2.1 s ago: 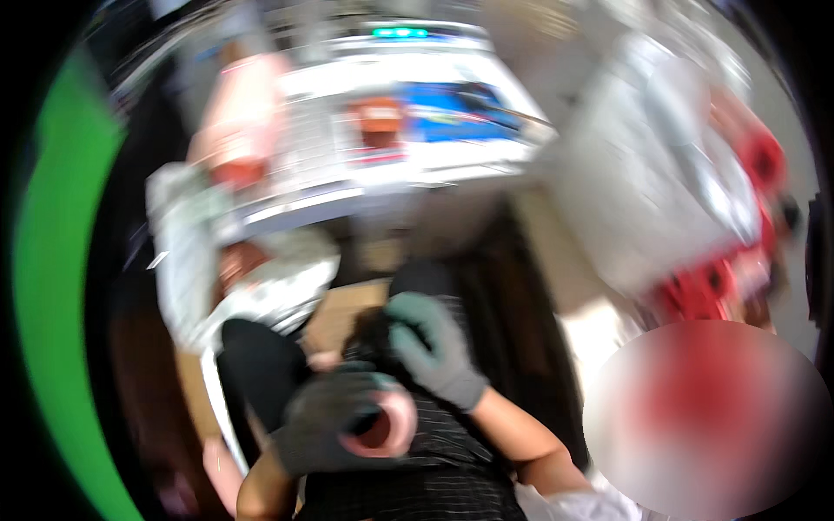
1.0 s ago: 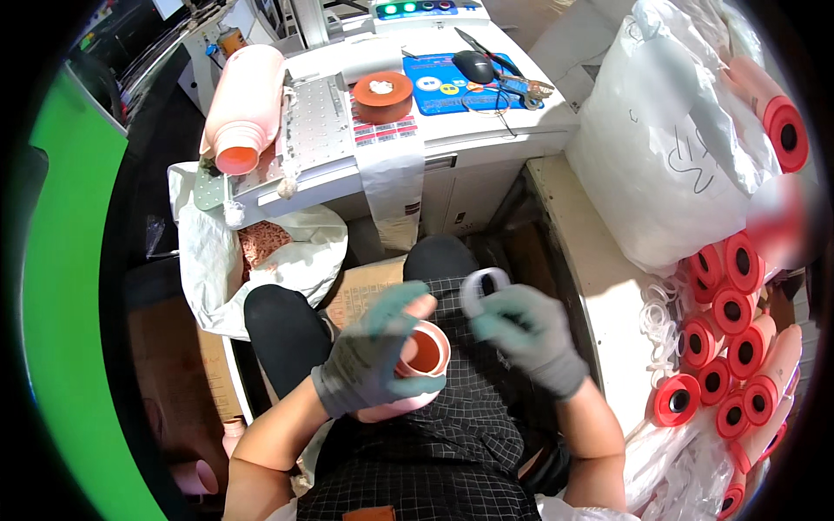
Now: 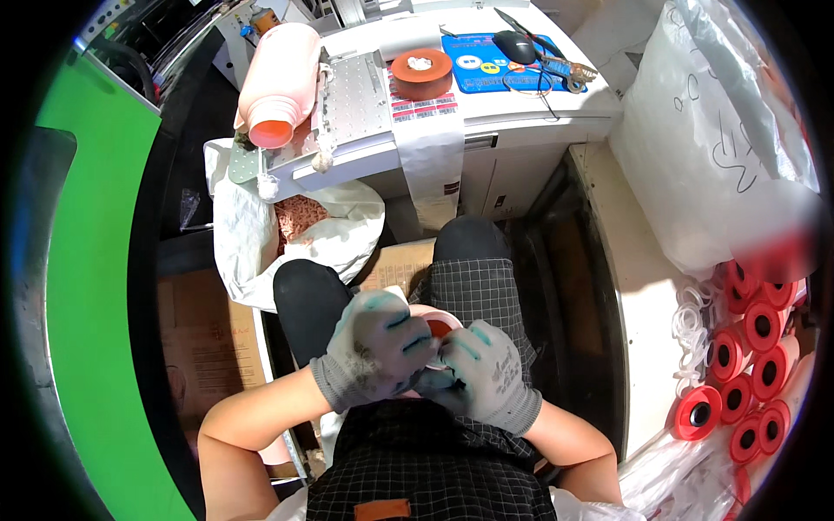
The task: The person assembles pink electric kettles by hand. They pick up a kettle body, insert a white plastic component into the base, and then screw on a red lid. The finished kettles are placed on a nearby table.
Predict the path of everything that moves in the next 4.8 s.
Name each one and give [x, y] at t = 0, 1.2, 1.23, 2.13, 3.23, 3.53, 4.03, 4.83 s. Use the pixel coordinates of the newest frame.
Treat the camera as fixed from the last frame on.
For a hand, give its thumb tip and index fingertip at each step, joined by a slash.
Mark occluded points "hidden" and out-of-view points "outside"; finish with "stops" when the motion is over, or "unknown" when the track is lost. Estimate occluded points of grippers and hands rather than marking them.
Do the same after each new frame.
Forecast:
pink kettle body: [430, 339] [416, 362] [421, 359] [424, 354] [395, 344] [393, 349] [397, 348] [510, 114]
pink kettle body: [278, 83] [278, 83] [278, 83] [278, 83] [278, 83] [278, 83] [278, 83] [248, 105]
small red and grey sticker: hidden hidden hidden [463, 223] [347, 334] [352, 343] [341, 343] [476, 43]
left hand: [420, 379]/[430, 343] [434, 205]/[410, 197] [437, 204]/[418, 197] [452, 232]/[446, 214] [337, 341]/[341, 338] [348, 344]/[341, 351] [308, 292]/[301, 270] [261, 178]/[223, 136]
right hand: [425, 384]/[439, 360] [466, 404]/[475, 368] [467, 407]/[477, 366] [470, 249]/[460, 228] [455, 407]/[486, 339] [449, 419]/[486, 344] [450, 423]/[473, 350] [591, 216]/[625, 153]

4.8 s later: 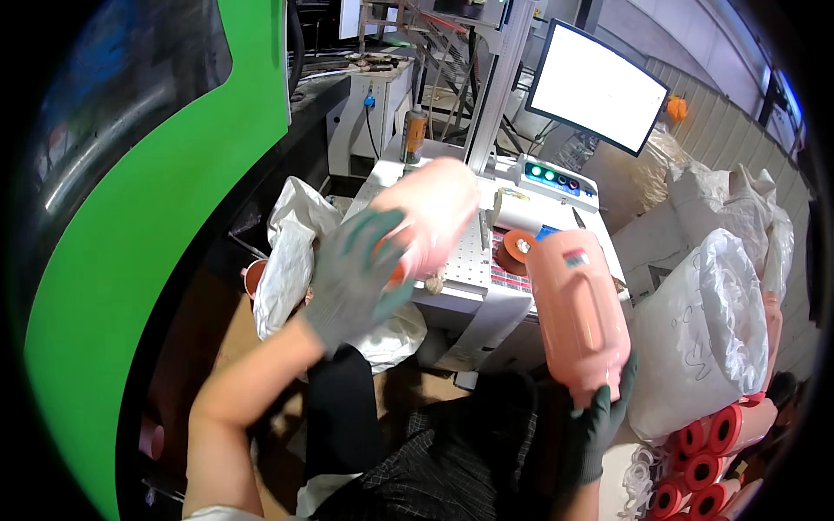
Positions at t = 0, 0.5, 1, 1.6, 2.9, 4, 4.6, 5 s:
pink kettle body: [577, 313] [413, 192] [407, 190] [423, 196] stops
pink kettle body: [424, 215] [385, 455] [407, 459] [412, 449] [396, 411] [479, 425] [512, 468] [693, 488]
red round lid: hidden hidden hidden hidden [643, 519] [575, 422] [566, 451] [663, 465]
left hand: [407, 278]/[411, 232] [406, 450]/[394, 409] [401, 464]/[411, 412] [405, 427]/[407, 381] [335, 354]/[349, 339] [377, 396]/[382, 387] [485, 465]/[495, 438] [536, 519]/[579, 489]
right hand: [606, 381]/[628, 348] [392, 243]/[405, 201] [384, 254]/[400, 197] [485, 393]/[496, 374] outside [562, 448]/[556, 413] [550, 457]/[538, 446] [647, 498]/[650, 477]

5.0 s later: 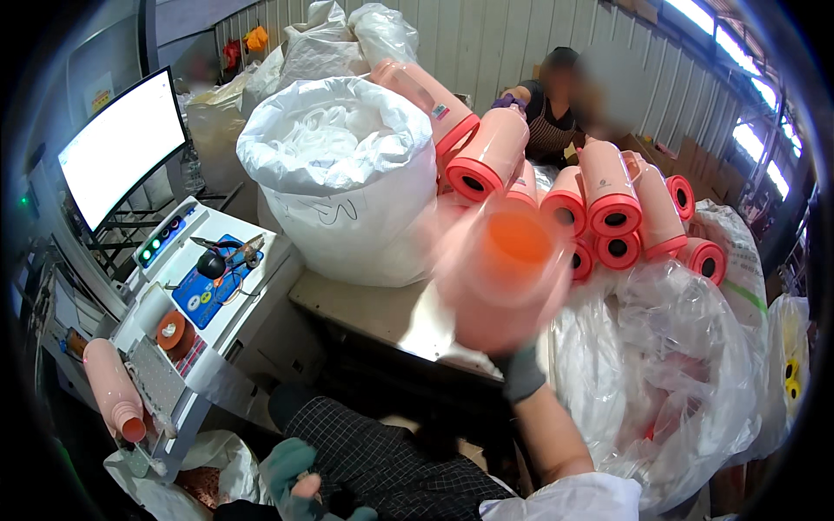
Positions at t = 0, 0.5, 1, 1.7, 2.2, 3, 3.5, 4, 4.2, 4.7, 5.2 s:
pink kettle body: [502, 274] [547, 137] [554, 158] [547, 169] stops
pink kettle body: hidden hidden hidden hidden hidden hidden outside [285, 509] [300, 510] [295, 514] outside
pink kettle with red base: [427, 104] [427, 104] [427, 104] [455, 120] [401, 160] [458, 151] [492, 148] stops
red round lid: [461, 275] [544, 164] [557, 164] [548, 171] stops
pink cross-shaped plastic sprue: hidden hidden hidden hidden hidden hidden hidden [287, 512] [311, 507] [274, 477] [242, 446]
left hand: [363, 498]/[321, 470] [364, 481]/[341, 454] [326, 473]/[309, 452] [327, 469]/[318, 456] [330, 506]/[316, 499] outside outside [313, 516]/[244, 504] [343, 503]/[276, 472] [375, 492]/[332, 440] outside/[306, 488]
right hand: [503, 299]/[480, 287] [558, 146]/[556, 146] [558, 171]/[556, 185] [483, 135]/[474, 146] [459, 143]/[452, 146] [325, 430]/[320, 423] [303, 473]/[296, 466] outside/[270, 475] [353, 488]/[304, 461] [382, 476]/[366, 476] [274, 461]/[253, 446]

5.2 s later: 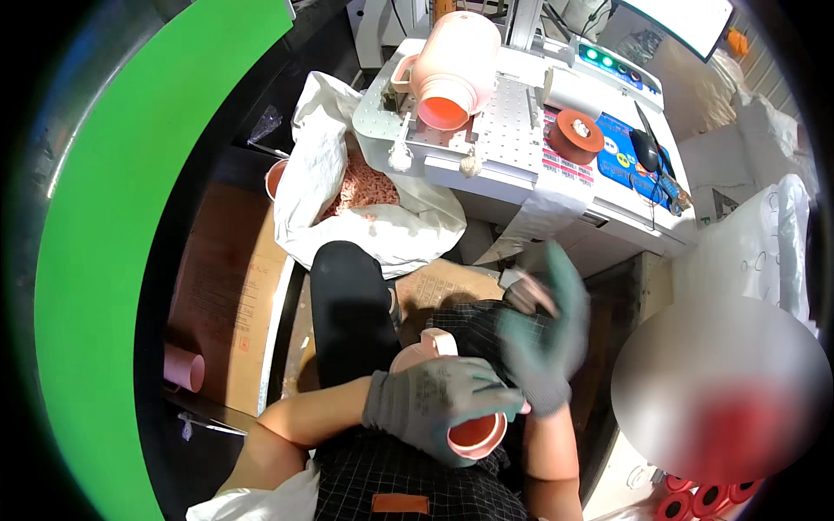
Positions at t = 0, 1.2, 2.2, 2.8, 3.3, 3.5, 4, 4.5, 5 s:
pink kettle body: [450, 397] [492, 389] [494, 382] [474, 390] [473, 387] [479, 385] [501, 382] stops
white plastic ring: hidden [671, 438] [499, 355] hidden hidden hidden hidden hidden hidden
white label backing strip: [542, 215] [542, 215] [542, 215] [542, 215] [542, 215] [542, 215] [553, 220] [585, 242] [598, 239]
left hand: [479, 448]/[521, 399] [481, 389]/[513, 343] [492, 394]/[515, 373] [498, 360]/[505, 345] [506, 356]/[506, 344] [520, 354]/[527, 335] [532, 260]/[536, 249] [557, 299]/[568, 259] [555, 321]/[567, 314]
right hand: [534, 344]/[539, 308] [672, 433]/[674, 439] [469, 395]/[487, 373] [469, 387]/[493, 360] [485, 391]/[500, 378] [488, 393]/[507, 378] [549, 405]/[577, 373] [565, 320]/[559, 305] [571, 329]/[560, 303]

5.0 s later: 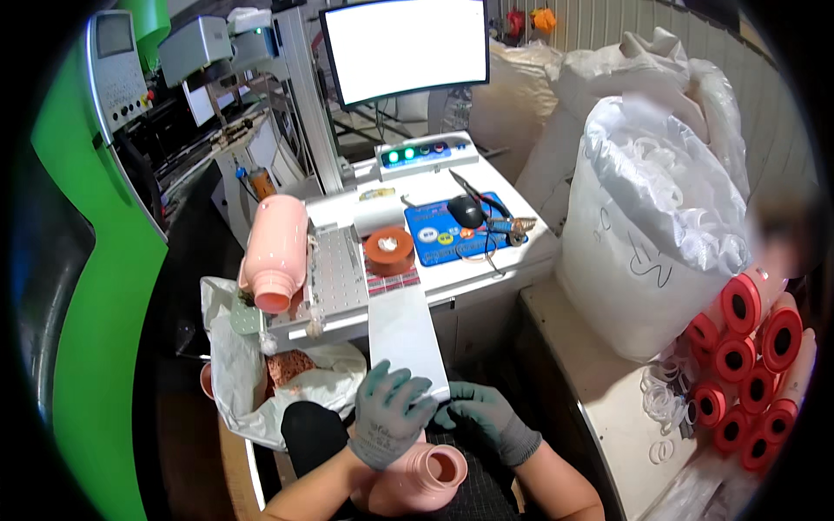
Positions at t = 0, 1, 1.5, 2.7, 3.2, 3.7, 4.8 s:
pink kettle body: [275, 251] [275, 251] [275, 251] [279, 298] [342, 498] [353, 498] [371, 475]
pink kettle body: [417, 478] [380, 457] [366, 469] [453, 259] [272, 253] [261, 262] [270, 260]
small red and grey sticker: hidden [313, 447] [328, 461] [405, 207] hidden hidden hidden
left hand: [430, 413]/[433, 404] [315, 461]/[324, 463] [324, 464]/[321, 472] [281, 359]/[258, 326] [348, 491]/[323, 450] [312, 483]/[310, 442] [360, 444]/[366, 410]
right hand: [453, 409]/[434, 395] [438, 519]/[459, 465] [433, 520]/[434, 476] [486, 349]/[546, 274] [290, 315]/[256, 282] [283, 372]/[263, 334] unknown

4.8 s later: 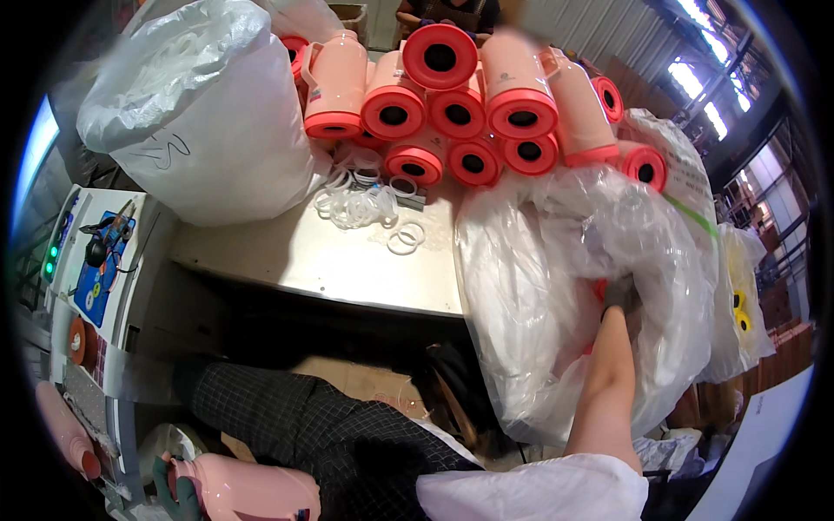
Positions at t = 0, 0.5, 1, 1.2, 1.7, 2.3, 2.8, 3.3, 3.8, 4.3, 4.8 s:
pink kettle body: [248, 492] [254, 489] [253, 490] [258, 495] [261, 500] [257, 428] [238, 478] [220, 485] [281, 472] [242, 413] [344, 28]
red round lid: hidden hidden hidden hidden [567, 275] [219, 354] [216, 441] [215, 417] [305, 382] [258, 301] [334, 58]
small red and grey sticker: [302, 514] [307, 514] [312, 514] [311, 514] [310, 515] [243, 392] [219, 455] [212, 449] [330, 452] hidden hidden
left hand: [190, 488]/[168, 463] [190, 472]/[177, 451] [207, 468]/[188, 452] [199, 479]/[184, 467] [197, 498]/[183, 477] [235, 493]/[227, 480] [240, 499]/[233, 482] outside outside [221, 509]/[191, 494] [252, 455]/[215, 438]
right hand: [620, 270]/[628, 269] [599, 268]/[612, 268] [579, 257]/[591, 258] [577, 261]/[589, 264] [558, 272]/[571, 272] [239, 374]/[230, 330] [259, 479]/[219, 440] [228, 428]/[215, 406] [246, 268]/[195, 288] [284, 299]/[257, 292] [341, 47]/[347, 38]

